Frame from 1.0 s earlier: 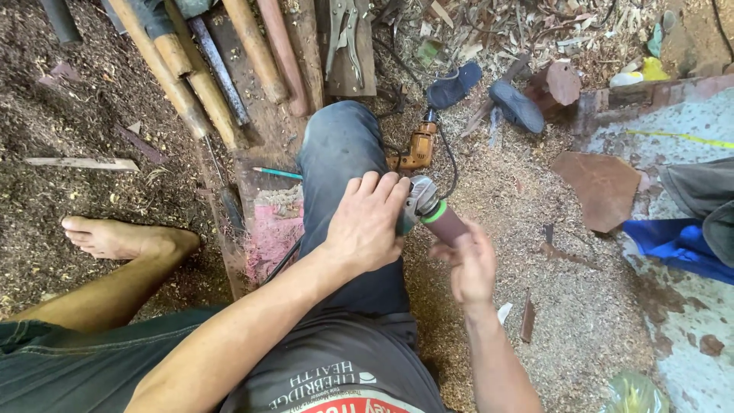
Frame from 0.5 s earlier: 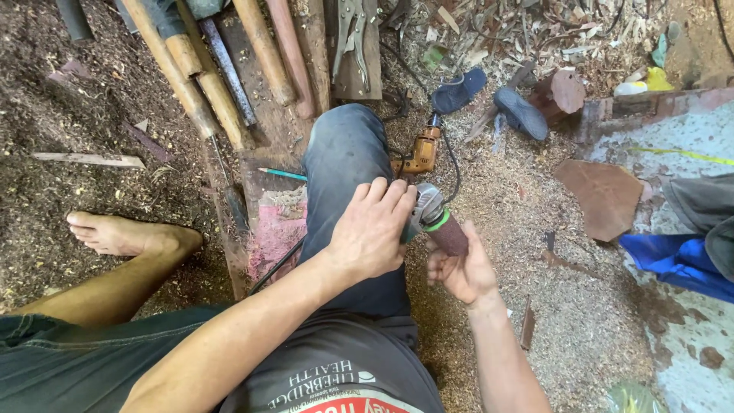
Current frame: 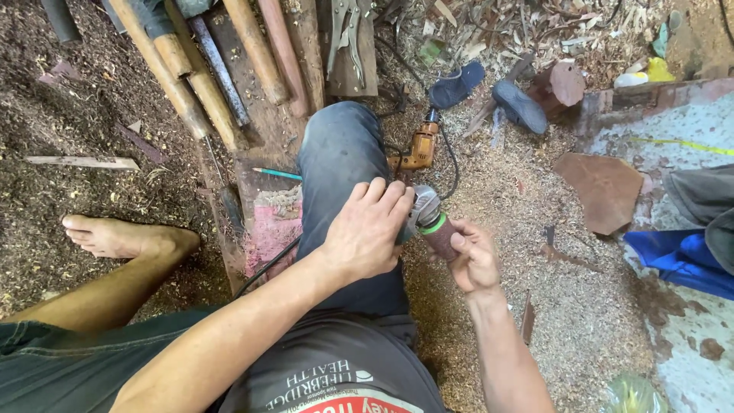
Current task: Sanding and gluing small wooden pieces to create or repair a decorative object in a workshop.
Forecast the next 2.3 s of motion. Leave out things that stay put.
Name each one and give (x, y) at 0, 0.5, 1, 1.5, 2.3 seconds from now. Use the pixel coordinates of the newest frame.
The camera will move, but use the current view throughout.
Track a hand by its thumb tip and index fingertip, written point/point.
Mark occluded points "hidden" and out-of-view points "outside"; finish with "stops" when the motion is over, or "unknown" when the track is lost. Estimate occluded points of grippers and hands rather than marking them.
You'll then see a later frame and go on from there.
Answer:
teal angle grinder with sanding drum: (423, 211) (376, 194) (335, 187) (263, 160) (264, 146)
left hand: (393, 251)/(410, 187) (356, 230)/(343, 169) (328, 226)/(295, 169) (276, 193)/(251, 171) (282, 188)/(240, 167)
right hand: (456, 237)/(442, 223) (400, 32)/outside outside outside (343, 76)/(344, 87)

